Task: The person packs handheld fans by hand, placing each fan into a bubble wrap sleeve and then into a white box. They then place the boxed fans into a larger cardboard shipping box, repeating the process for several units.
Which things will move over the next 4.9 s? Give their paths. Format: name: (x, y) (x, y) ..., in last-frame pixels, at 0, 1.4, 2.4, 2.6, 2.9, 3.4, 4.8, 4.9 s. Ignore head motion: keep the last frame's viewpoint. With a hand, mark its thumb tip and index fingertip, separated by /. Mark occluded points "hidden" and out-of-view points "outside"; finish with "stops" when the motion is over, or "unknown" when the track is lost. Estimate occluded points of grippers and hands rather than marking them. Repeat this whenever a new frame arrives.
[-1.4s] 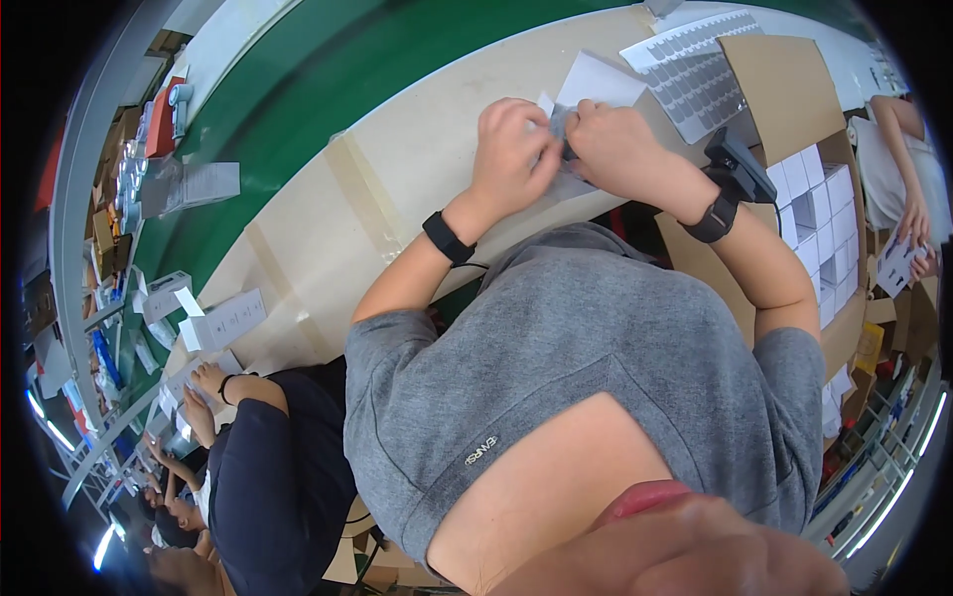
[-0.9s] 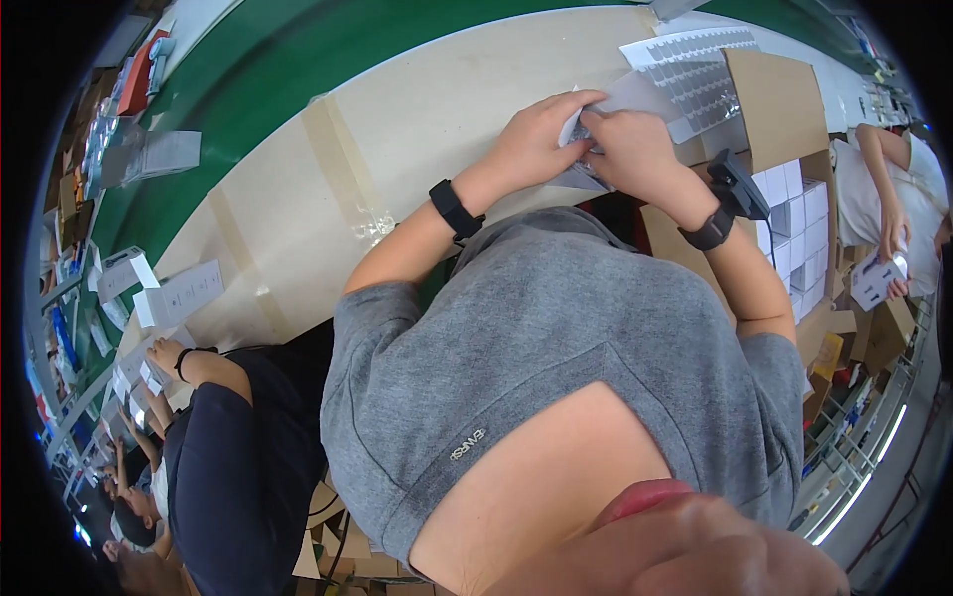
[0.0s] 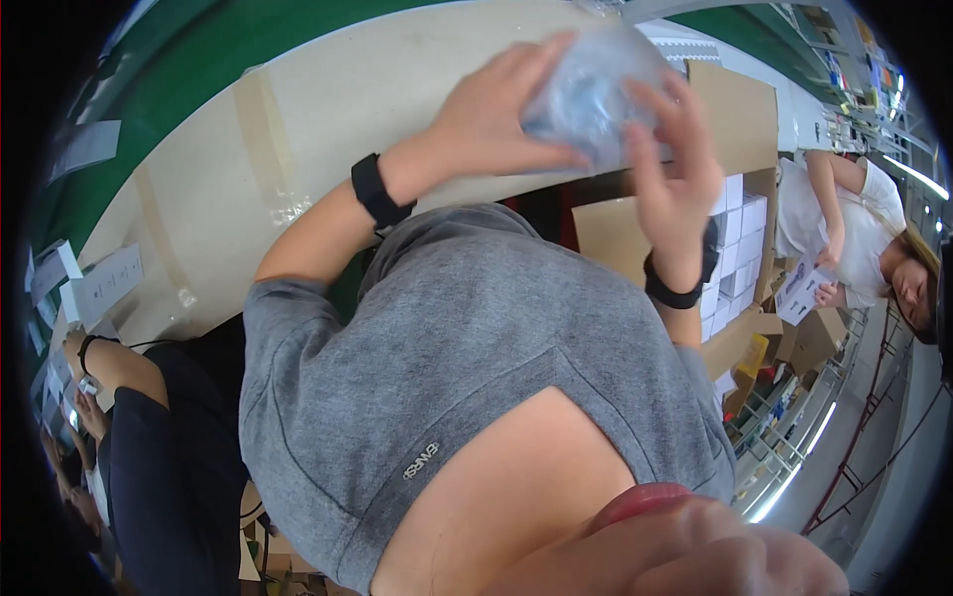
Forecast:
white fan box: (593, 101) (89, 135) stops
white fan box: hidden (731, 243) (592, 214) (581, 206) (514, 147) (431, 116) (464, 133) (463, 131)
left hand: (586, 163)/(575, 43) (576, 134)/(591, 107) (539, 237)/(582, 147) (509, 232)/(574, 154) (458, 174)/(508, 101) (407, 79)/(404, 75) (451, 135)/(457, 127) (445, 130)/(451, 121)
right hand: (636, 134)/(677, 80) (711, 251)/(742, 222) (609, 243)/(608, 198) (610, 238)/(612, 210) (584, 130)/(571, 114) (479, 129)/(470, 101) (494, 171)/(488, 156) (485, 179)/(481, 164)

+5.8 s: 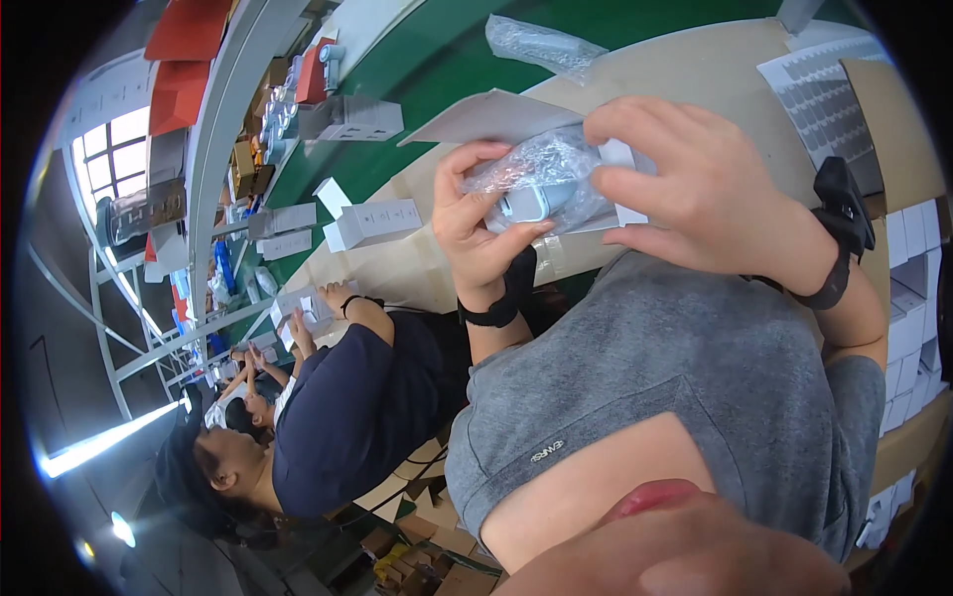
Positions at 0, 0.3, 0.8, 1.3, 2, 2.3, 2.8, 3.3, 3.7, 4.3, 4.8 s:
white fan box: (543, 179) (586, 126) outside (594, 12) stops
white fan box: hidden hidden hidden (938, 310) (906, 246) (905, 240) (907, 345) (825, 205) (789, 179) (817, 208) (798, 179)
left hand: (561, 225)/(524, 166) (586, 169)/(552, 109) (605, 156)/(595, 124) (735, 213)/(748, 184) (802, 293)/(814, 268) (801, 295)/(813, 267) (843, 319)/(902, 242) (828, 251)/(899, 234) (799, 236)/(876, 236) (802, 234)/(866, 254) (782, 205)/(843, 213)
right hand: (646, 238)/(611, 190) (631, 181)/(600, 73) (637, 13)/outside unknown

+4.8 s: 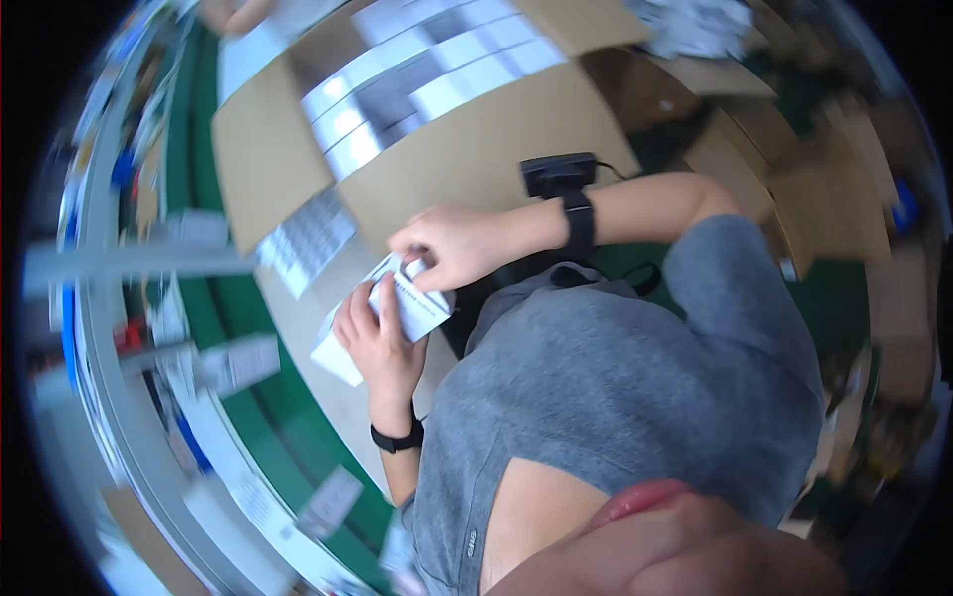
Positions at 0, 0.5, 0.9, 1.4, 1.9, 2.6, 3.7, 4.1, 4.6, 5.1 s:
white fan box: (384, 317) (383, 389) (374, 401) (375, 385) (371, 387) (370, 374) (370, 392) (368, 401) (371, 351) (359, 373)
left hand: (415, 321)/(388, 273) (406, 390)/(361, 416) (360, 422)/(373, 419) (352, 427)/(349, 427) (382, 404)/(364, 406) (394, 394)/(378, 394) (393, 422)/(391, 421) (379, 427)/(370, 423) (376, 412)/(356, 409) (395, 394)/(347, 415)
right hand: (423, 287)/(426, 260) (333, 375)/(321, 371) (359, 397)/(329, 409) (410, 364)/(396, 374) (376, 396)/(363, 400) (388, 375)/(383, 380) (373, 380)/(363, 376) (386, 409)/(384, 404) (383, 381)/(365, 367) (404, 356)/(366, 346)

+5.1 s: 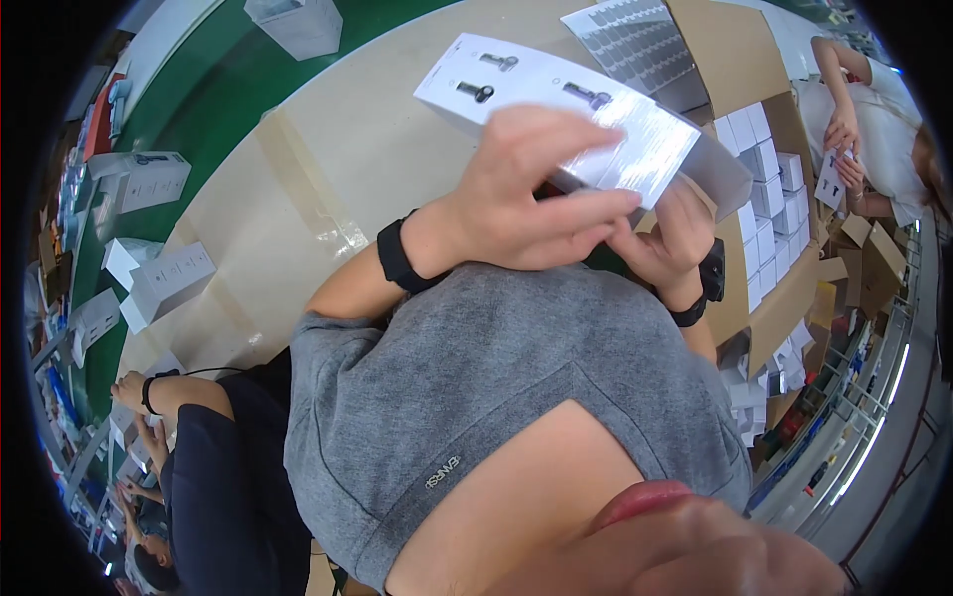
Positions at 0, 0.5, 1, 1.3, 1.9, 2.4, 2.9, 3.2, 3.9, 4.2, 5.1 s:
white fan box: (563, 127) (475, 27) outside (262, 21) stops
white fan box: hidden hidden (748, 219) (750, 201) (732, 191) (616, 165) (637, 133) (552, 92) (528, 77) (534, 90) (529, 80)
left hand: (595, 211)/(630, 168) (484, 48)/outside outside (475, 39)/(463, 15) (678, 224)/(713, 135) (597, 192)/(648, 136) (565, 160)/(601, 80) (530, 144)/(527, 61) (536, 123)/(514, 49) (526, 103)/(507, 73) (541, 120)/(550, 96)
right hand: (606, 206)/(640, 172) (765, 148)/(773, 115) (732, 234)/(739, 203) (736, 215)/(751, 179) (750, 219)/(759, 162) (656, 202)/(652, 146) (732, 191)/(724, 140) (647, 128)/(636, 89) (558, 122)/(552, 99) (565, 137)/(568, 127) (528, 81)/(528, 77)

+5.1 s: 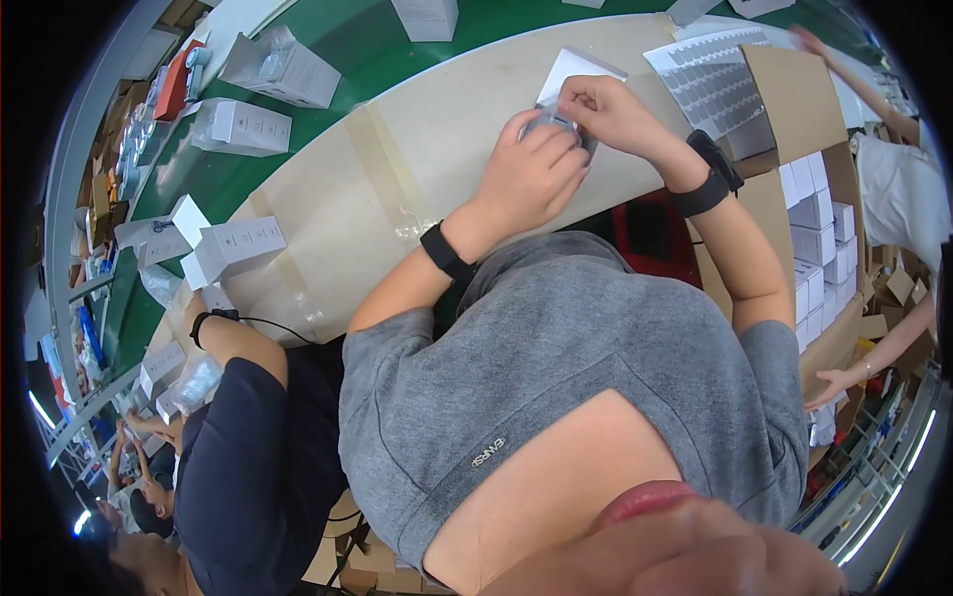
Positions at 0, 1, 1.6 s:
white fan box: (563, 127) (573, 105) (605, 118)
left hand: (572, 168)/(581, 145) (548, 108)/(565, 63) (598, 106)/(601, 53)
right hand: (569, 119)/(570, 115) (567, 113)/(564, 102) (619, 124)/(612, 107)

